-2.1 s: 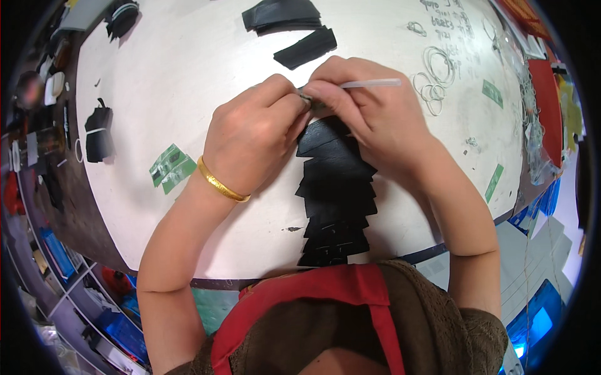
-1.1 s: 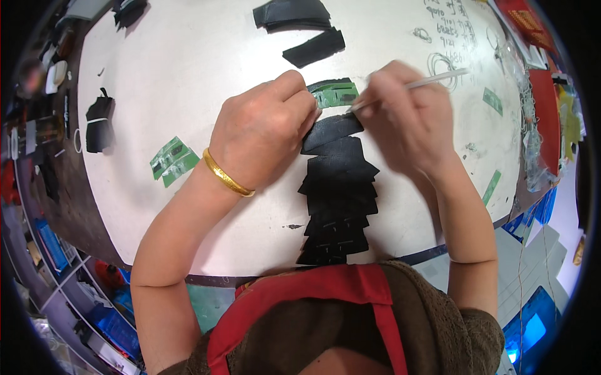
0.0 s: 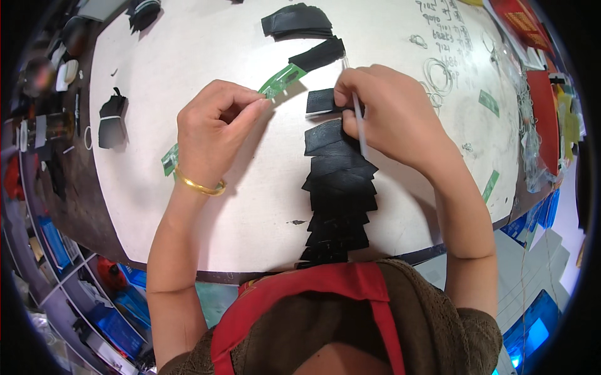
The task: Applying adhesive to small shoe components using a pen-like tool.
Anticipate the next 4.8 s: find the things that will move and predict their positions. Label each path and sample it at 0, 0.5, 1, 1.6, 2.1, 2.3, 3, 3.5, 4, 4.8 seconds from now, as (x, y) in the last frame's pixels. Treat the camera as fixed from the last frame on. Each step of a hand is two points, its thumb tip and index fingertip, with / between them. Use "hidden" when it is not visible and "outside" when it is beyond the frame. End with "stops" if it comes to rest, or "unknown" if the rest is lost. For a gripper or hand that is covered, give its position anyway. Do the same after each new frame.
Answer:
translucent white pen: (356, 105) (426, 96) (414, 86) (410, 82) (379, 87) (384, 97) (384, 41) (341, 56) (314, 48) (325, 42)
green slotted plastic template: (281, 82) (338, 98) (338, 99) (338, 98) (330, 97) (333, 97) (342, 102) (332, 120) (315, 122) (320, 130)
black leather strip: (327, 101) (337, 143) (337, 143) (337, 143) (337, 143) (337, 143) (337, 143) (337, 143) hidden hidden
black leather strip: (317, 54) (317, 54) (317, 54) (317, 54) (317, 54) (317, 54) (317, 54) (322, 63) (302, 77) (308, 65)
left hand: (259, 102)/(256, 98) (313, 110)/(313, 102) (313, 110)/(313, 100) (319, 109)/(311, 108) (319, 109)/(307, 110) (321, 110)/(308, 114) (320, 115)/(314, 112) (307, 132)/(304, 129) (293, 134)/(290, 132) (299, 141)/(297, 137)
right hand: (352, 112)/(346, 99) (396, 80)/(383, 62) (396, 70)/(379, 58) (367, 82)/(352, 77) (336, 86)/(343, 91) (341, 98)/(348, 99) (353, 50)/(350, 42) (342, 64)/(332, 49) (314, 75)/(313, 68) (323, 80)/(323, 67)

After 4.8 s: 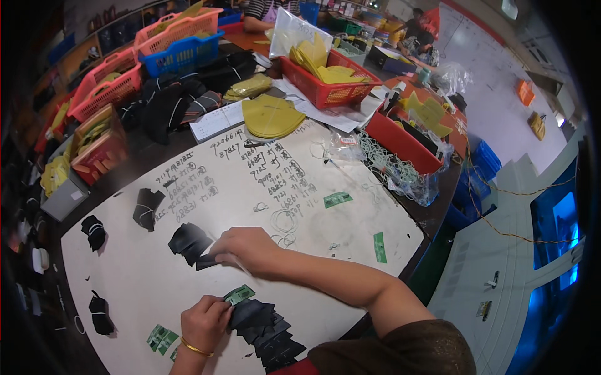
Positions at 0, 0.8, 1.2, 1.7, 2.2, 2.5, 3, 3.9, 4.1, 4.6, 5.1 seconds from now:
translucent white pen: (212, 239) (266, 247) (265, 249) (262, 250) (258, 257) (253, 279) (257, 245) (264, 244) (263, 244) (244, 252) (245, 243)
green slotted plastic template: (239, 295) (231, 284) (233, 283) (233, 283) (233, 282) (230, 283) (234, 282) (228, 276) stops
black leather strip: (208, 261) (233, 299) stops
left hand: (229, 308)/(226, 306) (224, 300)/(220, 298) (226, 298)/(222, 296) (227, 299)/(223, 296) (228, 297)/(225, 296) (229, 296)/(225, 299) (229, 298)/(224, 299) (217, 289)/(214, 284) stops
right hand: (222, 264)/(219, 255) (248, 248)/(243, 259) (245, 250)/(240, 259) (242, 252)/(241, 265) (236, 269)/(240, 271) (230, 287)/(234, 284) (236, 266)/(237, 265) (244, 243)/(236, 242) (243, 243)/(234, 243) (226, 260)/(232, 259) (226, 247)/(228, 256)

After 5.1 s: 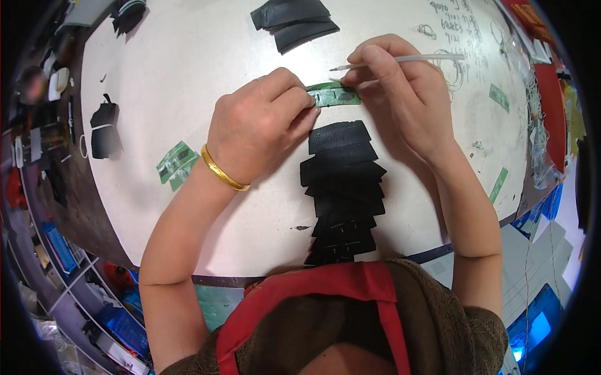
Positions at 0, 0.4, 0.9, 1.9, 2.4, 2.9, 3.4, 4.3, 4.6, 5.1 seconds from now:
translucent white pen: (396, 60) (359, 74) (374, 100) (347, 52) (368, 52) (417, 76) (408, 69) (373, 98) (382, 99) (373, 58)
green slotted plastic template: (332, 95) (319, 96) (325, 96) (334, 129) (335, 131) (330, 93) (328, 96) (324, 97) (327, 96) (341, 123)
black leather strip: (306, 36) (306, 36) (306, 36) (309, 51) (319, 47) hidden hidden hidden hidden hidden
left hand: (307, 106)/(304, 101) (310, 107)/(299, 108) (314, 108)/(299, 112) (308, 144)/(305, 142) (308, 147)/(305, 145) (308, 116)/(302, 116) (307, 116)/(306, 111) (310, 117)/(305, 116) (310, 116)/(303, 117) (316, 139)/(314, 138)
right hand: (366, 49)/(349, 64) (315, 79)/(320, 83) (332, 92)/(339, 94) (327, 51)/(324, 38) (341, 46)/(339, 37) (381, 61)/(361, 58) (378, 52)/(354, 51) (332, 100)/(338, 97) (337, 99)/(345, 90) (341, 57)/(341, 44)

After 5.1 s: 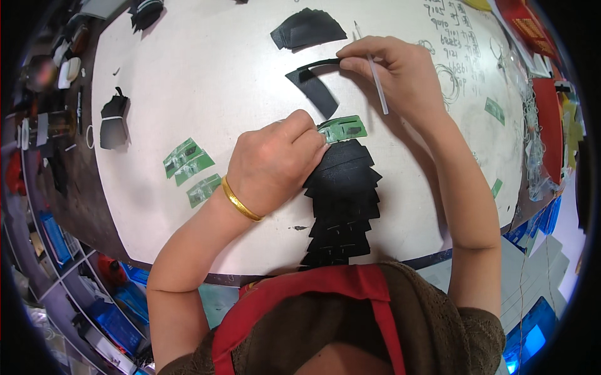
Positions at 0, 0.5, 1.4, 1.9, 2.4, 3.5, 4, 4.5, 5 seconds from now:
translucent white pen: (373, 69) (420, 86) (360, 89) (399, 95) (382, 104) (409, 77) (394, 83) (386, 95) (371, 95)
green slotted plastic template: (341, 129) (334, 112) (317, 111) (334, 103) (331, 104) (328, 104) (330, 101) (326, 102) (322, 102)
black leather strip: (322, 64) (335, 136) stops
left hand: (317, 144)/(314, 142) (309, 132)/(310, 127) (312, 120)/(305, 121) (312, 121)/(307, 118) (313, 118)/(306, 117) (303, 120)/(302, 112) (309, 117)/(302, 116) stops
right hand: (344, 67)/(344, 55) (393, 69)/(371, 65) (320, 101)/(315, 98) (340, 83)/(354, 83) (336, 96)/(348, 101) (387, 62)/(358, 68) (357, 82)/(347, 78) (341, 92)/(343, 96) (328, 96)/(330, 98)

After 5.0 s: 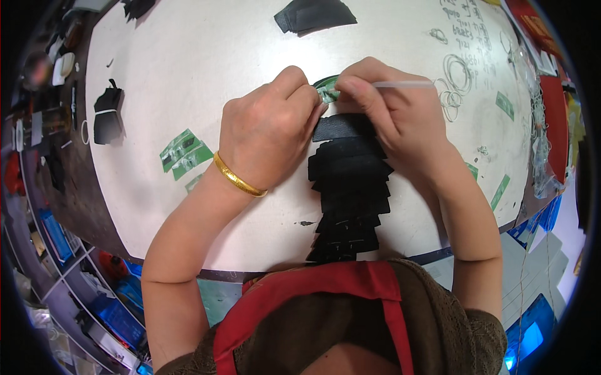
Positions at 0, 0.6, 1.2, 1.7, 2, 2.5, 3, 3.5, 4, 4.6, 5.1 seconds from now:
translucent white pen: (385, 84) (396, 85) (375, 101) (388, 49) (422, 83) (426, 74) (421, 75) (408, 72) (396, 98) (431, 55) (418, 47)
green slotted plastic template: (331, 90) (336, 87) (279, 47) (349, 116) (351, 104) (348, 90) (349, 90) (342, 91) (344, 89) (351, 98) (344, 81)
black leather strip: hidden hidden (333, 129) (347, 127) stops
black leather strip: hidden hidden hidden (328, 47) (356, 114) stops
black leather strip: hidden hidden hidden (326, 58) (332, 44) (332, 44) (332, 44) (332, 44) (332, 44) (332, 44) hidden
left hand: (318, 105)/(309, 104) (317, 104)/(308, 106) (255, 75)/(253, 71) (323, 132)/(322, 125) (322, 121)/(322, 113) (319, 105)/(321, 99) (320, 107)/(322, 103) (323, 109)/(323, 105) (322, 107)/(319, 106) (325, 120)/(325, 114) (325, 103)/(321, 102)
right hand: (339, 84)/(340, 86) (352, 85)/(357, 87) (351, 106)/(343, 92) (361, 59)/(358, 42) (384, 83)/(383, 62) (405, 60)/(383, 50) (385, 68)/(368, 65) (356, 75)/(358, 78) (361, 87)/(364, 85) (406, 42)/(377, 48) (399, 32)/(371, 47)

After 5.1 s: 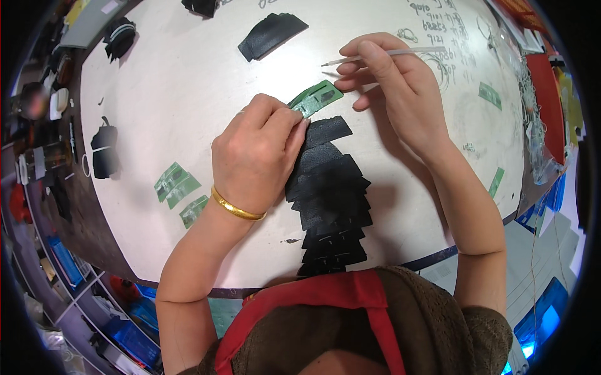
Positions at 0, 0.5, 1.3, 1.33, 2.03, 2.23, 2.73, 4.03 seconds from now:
translucent white pen: (385, 53) (344, 81) (364, 58) (373, 57) (370, 92) (339, 30) (326, 85) (405, 87)
green slotted plastic template: (316, 99) (301, 106) (319, 99) (321, 99) (316, 101) (325, 114) (328, 137) (324, 108)
black leather strip: hidden hidden hidden hidden hidden (270, 36) (288, 82) (307, 80)
left hand: (301, 124)/(295, 123) (301, 120)/(293, 118) (302, 121)/(294, 123) (304, 121)/(295, 122) (301, 119)/(290, 124) (303, 131)/(298, 131) (306, 152)/(301, 152) (300, 123)/(298, 115)
right hand: (361, 42)/(338, 61) (311, 91)/(311, 100) (328, 67)/(329, 73) (339, 59)/(337, 63) (336, 86)/(345, 96) (307, 31)/(308, 21) (308, 74)/(301, 68) (385, 70)/(360, 68)

